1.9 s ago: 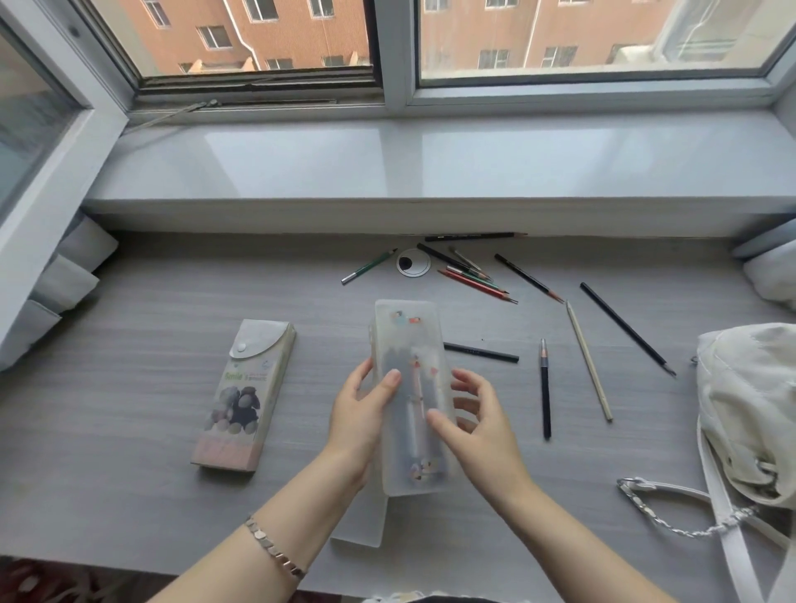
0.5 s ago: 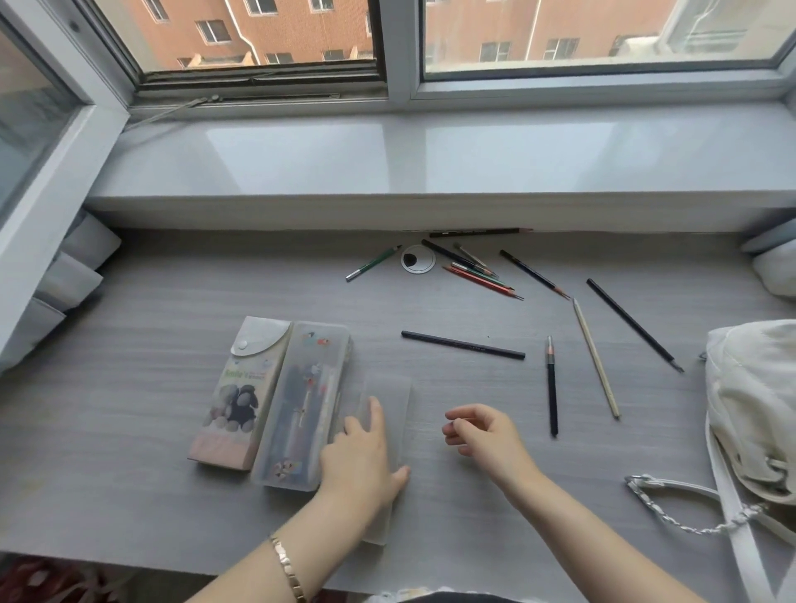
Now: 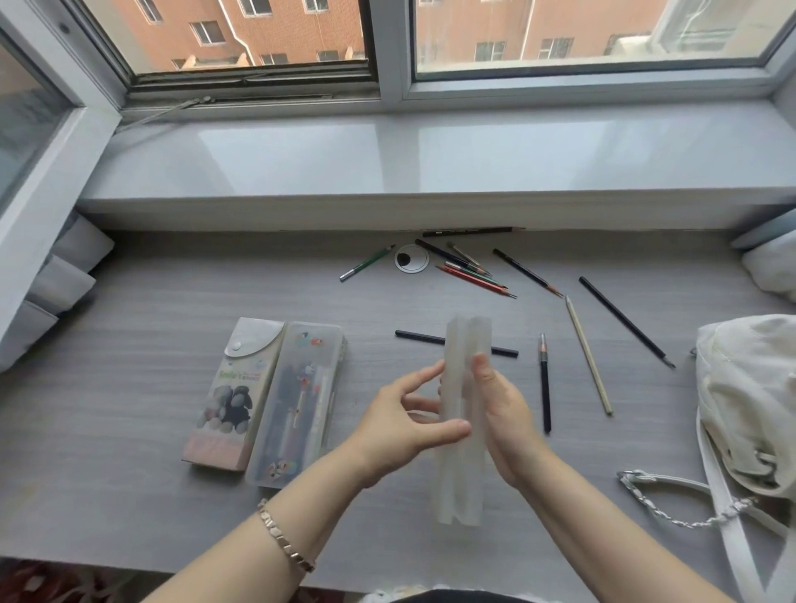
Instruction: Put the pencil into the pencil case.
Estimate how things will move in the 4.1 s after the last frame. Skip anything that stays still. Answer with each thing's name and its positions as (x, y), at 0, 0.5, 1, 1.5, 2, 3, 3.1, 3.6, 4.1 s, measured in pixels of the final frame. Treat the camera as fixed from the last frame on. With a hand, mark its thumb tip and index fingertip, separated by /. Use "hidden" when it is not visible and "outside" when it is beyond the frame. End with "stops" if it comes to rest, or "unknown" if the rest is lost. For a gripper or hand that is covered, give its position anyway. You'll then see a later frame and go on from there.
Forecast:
plain frosted plastic pencil case: (464, 419) (415, 388) (391, 366) (410, 398) (445, 390) (500, 357) (502, 357) (468, 364) (472, 379)
black pencil with silver collar: (545, 383) (546, 382) (476, 348) (486, 328) hidden hidden hidden hidden hidden
plain black pencil: (455, 343) (455, 343) (458, 345) (471, 351) (502, 387) hidden hidden (471, 378) (473, 398)
beige wooden pencil: (588, 356) (588, 356) (588, 356) (588, 356) (588, 356) (618, 289) (635, 288) (609, 310) (546, 326)
long black pencil: (627, 322) (627, 322) (627, 322) (627, 322) (627, 322) (627, 322) (612, 298) (563, 315) (533, 334)
left hand: (467, 427)/(451, 360) (398, 369)/(385, 353) (378, 348)/(359, 333) (415, 371)/(397, 357) (440, 374)/(420, 356) (497, 333)/(472, 321) (497, 332)/(472, 319) (461, 340)/(439, 327) (469, 359)/(448, 339)
right hand: (476, 346)/(440, 366) (533, 361)/(546, 348) (484, 352)/(481, 352) (482, 330)/(475, 332) (456, 353)/(453, 331) (612, 310)/(620, 297) (627, 312)/(634, 299) (546, 325)/(536, 304) (509, 304)/(495, 315)

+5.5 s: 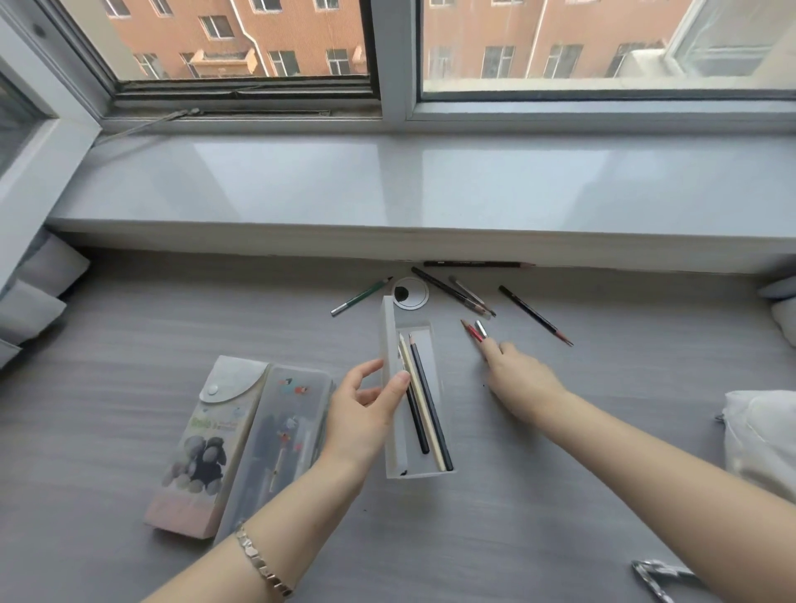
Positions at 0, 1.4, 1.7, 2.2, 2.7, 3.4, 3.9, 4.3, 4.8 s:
plain frosted plastic pencil case: (417, 397) (440, 450) (452, 429) (447, 347) (427, 345) (438, 430) (456, 465) (444, 439) (408, 379)
plain black pencil: (415, 404) (440, 462) (448, 443) (442, 366) (420, 360) (431, 439) (446, 479) hidden hidden
beige wooden pencil: (424, 403) outside (463, 564) (456, 306) (414, 270) (440, 520) outside (416, 534) (364, 401)
long black pencil: (432, 404) (472, 587) (487, 516) (469, 323) (435, 306) (461, 496) outside (470, 540) (398, 393)
bunch of red and green pencils: (483, 341) (468, 450) (465, 441) (457, 368) (436, 366) (449, 453) (465, 495) (443, 448) (421, 398)
black pencil with reddish tip: (536, 315) (536, 315) (536, 315) (522, 302) (482, 278) (543, 398) (536, 404) (434, 438) hidden
black pencil with white lettering: (479, 264) (479, 264) (479, 264) (479, 264) (475, 275) (531, 383) (525, 405) (444, 441) hidden
left hand: (406, 369)/(388, 355) (438, 424)/(422, 398) (435, 397)/(420, 374) (440, 324)/(422, 311) (415, 321)/(401, 310) (434, 396)/(417, 379) (454, 436)/(438, 405) (424, 410)/(413, 386) (393, 354)/(383, 337)
right hand: (497, 365)/(487, 353) (448, 417)/(459, 454) (434, 420)/(464, 366) (535, 308)/(532, 301) (498, 286)/(491, 268) (542, 402)/(530, 414) (495, 402)/(469, 431) (421, 441)/(441, 391) (457, 314)/(447, 309)

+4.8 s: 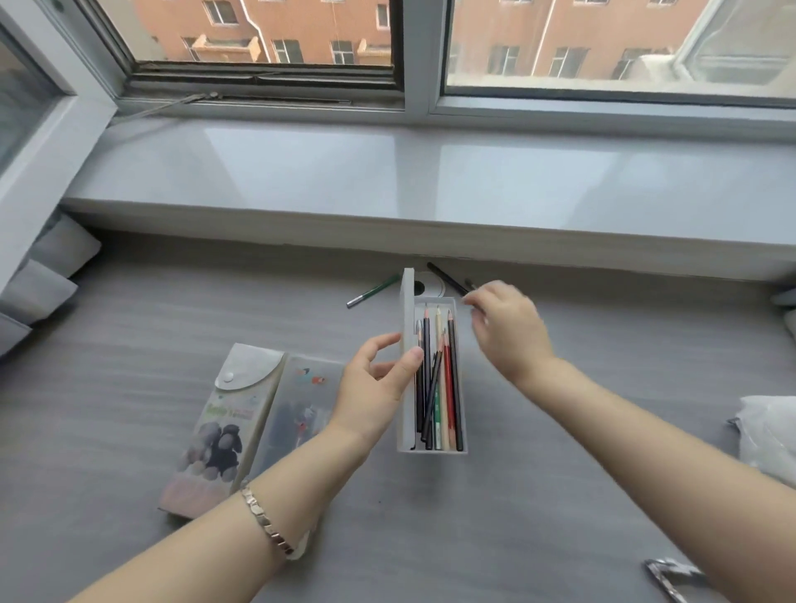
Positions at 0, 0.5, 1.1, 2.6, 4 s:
plain frosted plastic pencil case: (432, 372) (402, 366) (424, 391) (408, 399) (496, 496)
beige wooden pencil: (445, 385) (418, 381) hidden hidden hidden
long black pencil: (455, 382) (429, 380) (458, 429) (442, 404) (503, 472)
bunch of red and green pencils: (444, 392) (419, 388) (450, 439) (434, 421) (491, 473)
bunch of dark pencils: (463, 287) (475, 309) (435, 404) (424, 402) (460, 458)
green pencil with silver end: (374, 291) (374, 291) (374, 291) (491, 358) hidden
left hand: (419, 346)/(407, 330) (392, 342)/(381, 330) (409, 370)/(406, 352) (408, 371)/(397, 349) (469, 434)/(440, 400)
right hand: (478, 310)/(467, 304) (493, 321)/(493, 313) (433, 403)/(414, 382) (494, 324)/(479, 345) (482, 482)/(488, 447)

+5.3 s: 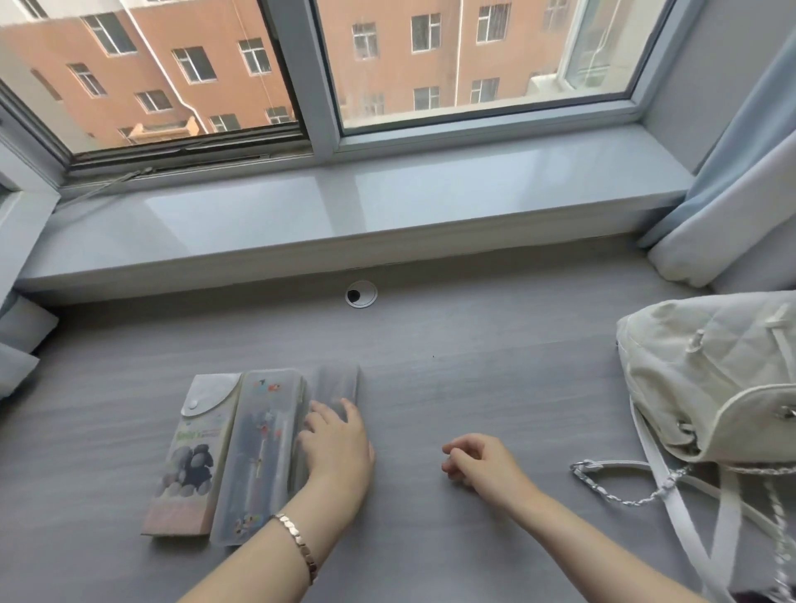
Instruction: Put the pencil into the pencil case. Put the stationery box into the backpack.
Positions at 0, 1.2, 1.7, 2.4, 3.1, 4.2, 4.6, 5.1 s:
white quilted backpack: (715, 375) (620, 384) (456, 409) (453, 415) (455, 427) (467, 419) (472, 401) (460, 398)
left hand: (365, 439)/(342, 395) (660, 405)/(630, 390) (455, 410)/(434, 447) (446, 426)/(422, 461) (440, 473)/(432, 436) (414, 452)/(436, 446) (441, 364)/(441, 364) (383, 302)/(385, 276)
right hand: (455, 454)/(442, 456) (663, 325)/(721, 376) (454, 403)/(467, 395) (470, 435)/(474, 443) (471, 476)/(491, 455) (463, 267)/(501, 244) (450, 449)/(450, 419) (522, 516)/(498, 479)

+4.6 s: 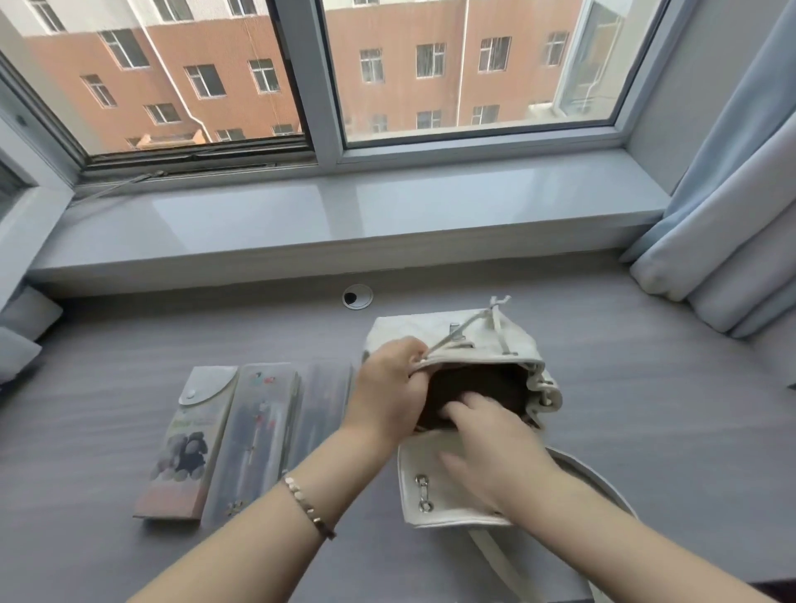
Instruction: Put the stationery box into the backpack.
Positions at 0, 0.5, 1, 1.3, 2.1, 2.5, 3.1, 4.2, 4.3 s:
translucent stationery box with stickers: (251, 443) (251, 443) (254, 431) (253, 442) (471, 322) (434, 349) (404, 388) (415, 401) (415, 401)
white quilted backpack: (458, 400) (445, 396) (449, 403) (451, 410) (463, 404) (450, 411) (470, 414) (453, 434) (453, 434)
left hand: (427, 356)/(427, 357) (376, 300)/(378, 277) (289, 434)/(261, 399) (286, 440)/(250, 400) (426, 355)/(406, 381) (389, 392)/(408, 361) (374, 414)/(405, 334) (348, 447)/(291, 402) (342, 435)/(280, 393)
right hand: (433, 436)/(434, 410) (499, 500)/(476, 463) (415, 342)/(414, 332) (417, 352)/(408, 346) (458, 312)/(440, 297) (456, 390)/(410, 330) (422, 394)/(409, 348) (430, 397)/(416, 370) (418, 391)/(413, 390)

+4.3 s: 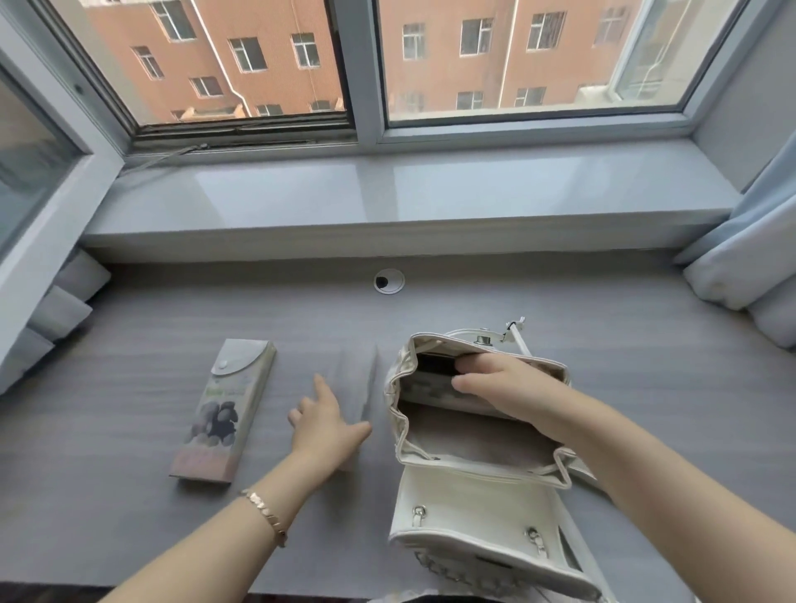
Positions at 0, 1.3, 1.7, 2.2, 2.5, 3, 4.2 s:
plain frosted plastic pencil case: (348, 405) (473, 365) (458, 373) (448, 386) hidden hidden hidden
sheep-print pencil pouch with snap flap: (224, 412) (224, 412) (224, 412) (224, 412) (224, 412) (224, 412) (458, 400)
white quilted backpack: (483, 429) (494, 420) (493, 419) (497, 425) (493, 424) (488, 423) (504, 439)
left hand: (366, 417)/(309, 371) (402, 384)/(446, 330) (385, 383)/(435, 333) (404, 403)/(441, 342) (404, 403)/(436, 339) (354, 368)/(374, 349) (470, 435)/(491, 375)
right hand: (448, 383)/(442, 381) (485, 372)/(484, 347) (514, 443)/(512, 394) (436, 390)/(434, 374) (432, 383)/(443, 366) (466, 377)/(464, 385) (539, 344)/(529, 350)

